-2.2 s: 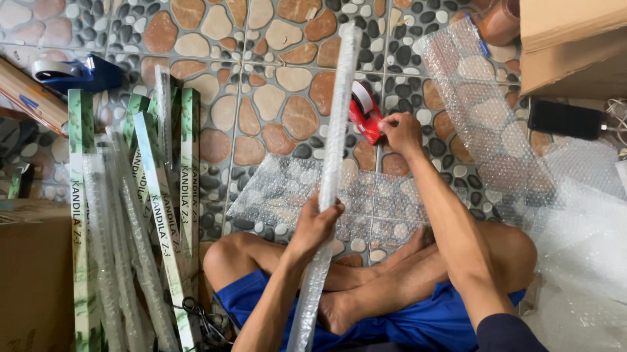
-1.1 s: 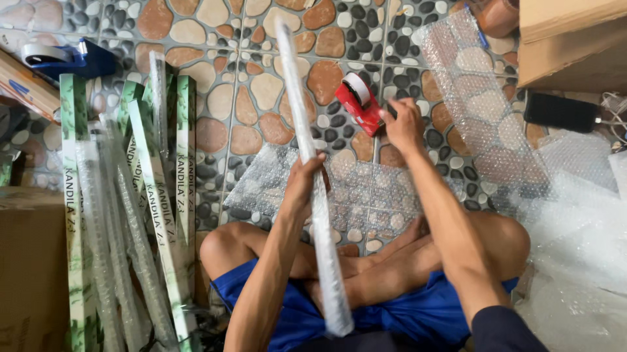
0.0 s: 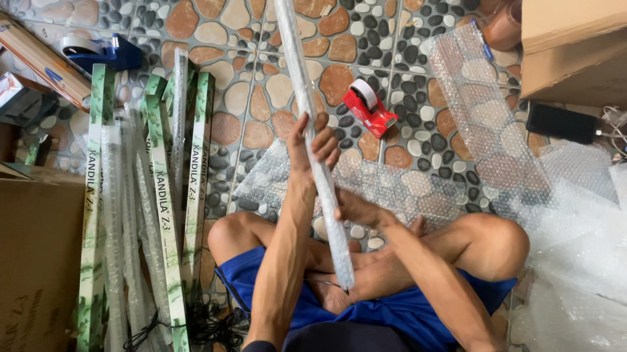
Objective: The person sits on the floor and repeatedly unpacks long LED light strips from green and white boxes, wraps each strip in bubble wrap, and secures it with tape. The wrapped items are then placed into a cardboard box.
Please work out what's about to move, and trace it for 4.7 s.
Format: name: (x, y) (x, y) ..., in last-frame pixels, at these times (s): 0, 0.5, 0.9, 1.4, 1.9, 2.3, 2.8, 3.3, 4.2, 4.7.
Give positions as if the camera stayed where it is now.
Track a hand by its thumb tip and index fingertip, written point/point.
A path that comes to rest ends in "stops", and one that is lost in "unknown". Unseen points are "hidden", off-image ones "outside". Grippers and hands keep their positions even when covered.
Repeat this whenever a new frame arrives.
bubble-wrapped LED light: (313, 142) (135, 172) (140, 219) stops
bubble wrap sheet: (353, 188) (353, 188) (344, 186) (351, 178) (351, 177) (331, 165) stops
long cardboard carton: (39, 259) (39, 259) (39, 259) (39, 259) (39, 259) (39, 259) outside outside stops
left hand: (306, 117)/(316, 133) (169, 178)/(142, 180) (205, 190)/(181, 182) (273, 177)/(260, 169) (296, 194)/(266, 162) (201, 169)/(163, 156) (60, 272)/(52, 267) (41, 280)/outside (35, 276)/(21, 304) outside
right hand: (330, 221)/(314, 198) (359, 207)/(366, 180) (391, 188)/(401, 176) (401, 193)/(419, 182) (404, 184)/(437, 175) (412, 176)/(426, 167) (257, 189)/(253, 181) (58, 229)/outside (31, 201)/outside (36, 167)/outside

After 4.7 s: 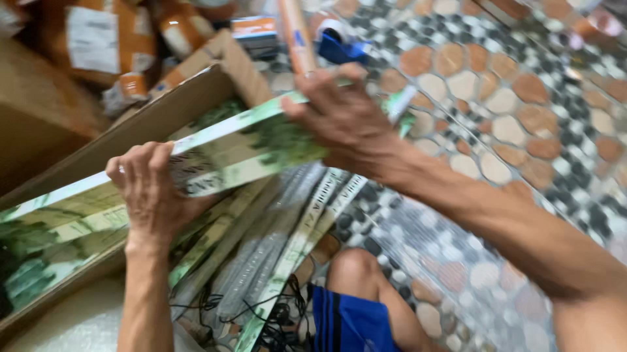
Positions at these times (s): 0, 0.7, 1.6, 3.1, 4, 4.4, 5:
bunch of green and white boxes: (167, 181) (457, 95) (445, 111) stops
bunch of green and white boxes: hidden hidden (130, 192) (121, 200) (113, 207) (115, 185) (123, 169)
left hand: (221, 188)/(170, 152) (481, 140)/(497, 137) (179, 193)/(165, 171) (200, 184)/(178, 185) (183, 186)/(151, 165) (182, 175)/(160, 168) (147, 163)/(117, 157)
right hand: (322, 141)/(289, 108) (460, 221)/(507, 205) (231, 147)/(218, 131) (198, 132)/(228, 104) (217, 85)/(212, 87) (210, 117)/(234, 84) (238, 160)/(231, 142)

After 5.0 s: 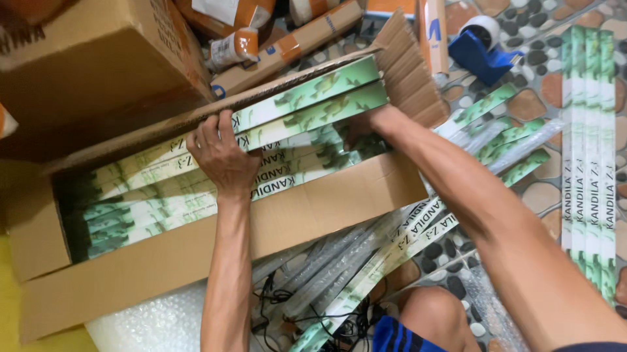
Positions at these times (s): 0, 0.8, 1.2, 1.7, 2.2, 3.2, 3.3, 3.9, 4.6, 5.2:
bunch of green and white boxes: (230, 132) (228, 136) (231, 132) (474, 178) outside (593, 175) (590, 174) (577, 200) stops
left hand: (257, 133)/(230, 118) (273, 131)/(231, 117) (269, 129)/(230, 110) unknown
right hand: (339, 154)/(333, 130) (343, 154)/(325, 137) (367, 134)/(369, 118) unknown

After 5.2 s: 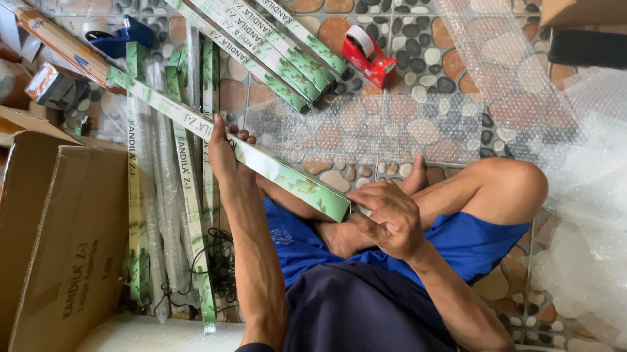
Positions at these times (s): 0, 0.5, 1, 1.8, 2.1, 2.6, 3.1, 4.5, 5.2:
single green and white box: (220, 139) (226, 140) (227, 135) (219, 113) (232, 107) (233, 108) (239, 47) (194, 118) (188, 122)
left hand: (217, 120)/(227, 131) (215, 117)/(228, 129) (220, 114)/(233, 124) (231, 108)/(231, 114) (236, 96)/(236, 104) (243, 98)/(244, 107) (248, 119)/(234, 93) (202, 118)/(210, 109) (193, 123)/(192, 101)
right hand: (353, 218)/(351, 200) (341, 223)/(353, 209) (353, 213)/(356, 201) (368, 203)/(369, 184) (353, 227)/(358, 199) (350, 233)/(364, 216) (398, 179)/(390, 155) (354, 206)/(342, 195) (358, 209)/(344, 195)

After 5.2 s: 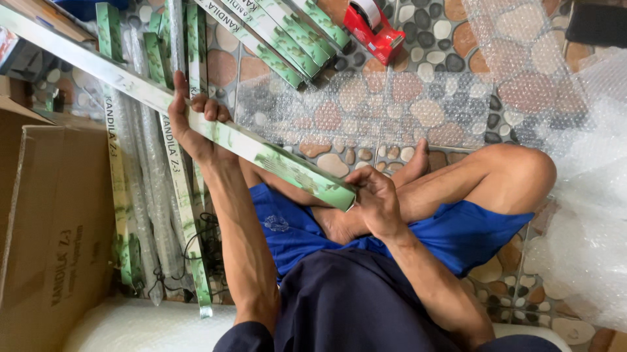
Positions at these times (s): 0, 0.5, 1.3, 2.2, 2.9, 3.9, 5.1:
single green and white box: (171, 106) (185, 110) (162, 101) (161, 76) hidden (173, 129) (173, 129)
black LED light with cord: hidden hidden hidden (426, 195) (514, 170) (375, 146) (360, 125)
left hand: (178, 104)/(176, 79) (188, 102)/(191, 85) (183, 93)/(183, 77) (163, 50)/(155, 43) unknown
right hand: (359, 200)/(346, 186) (368, 183)/(360, 177) (352, 185)/(352, 198) (538, 235)/(547, 217) (522, 246)/(529, 233) (387, 143)/(447, 125) (413, 140)/(418, 130)

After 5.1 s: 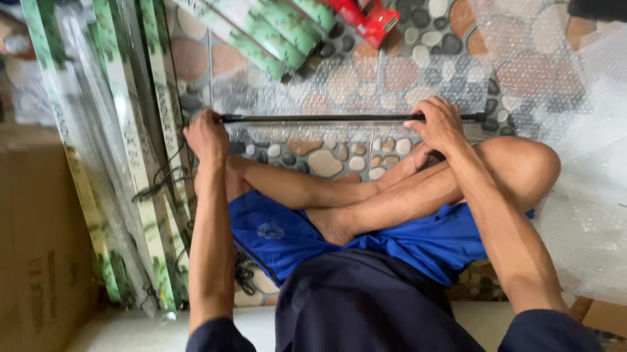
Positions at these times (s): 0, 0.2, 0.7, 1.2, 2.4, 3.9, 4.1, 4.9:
bubble wrap sheet: (348, 103) (348, 103) (341, 109) (353, 106) (345, 103) (317, 141) (320, 146) (327, 155)
black LED light with cord: (348, 118) (350, 125) (344, 130) (351, 129) (346, 112) (316, 140) (319, 145) (324, 157)
left hand: (221, 128)/(221, 128) (228, 123)/(230, 122) (339, 144)/(346, 129) (344, 133)/(340, 130) (359, 120)/(344, 111) (324, 167)/(314, 158) (326, 169)/(318, 158) (333, 189)/(333, 177)
right hand: (404, 131)/(409, 120) (396, 137)/(403, 125) (370, 151)/(371, 146) (383, 133)/(385, 125) (368, 135)/(377, 104) (389, 53)/(393, 52) (393, 69)/(400, 71) (353, 28)/(367, 19)

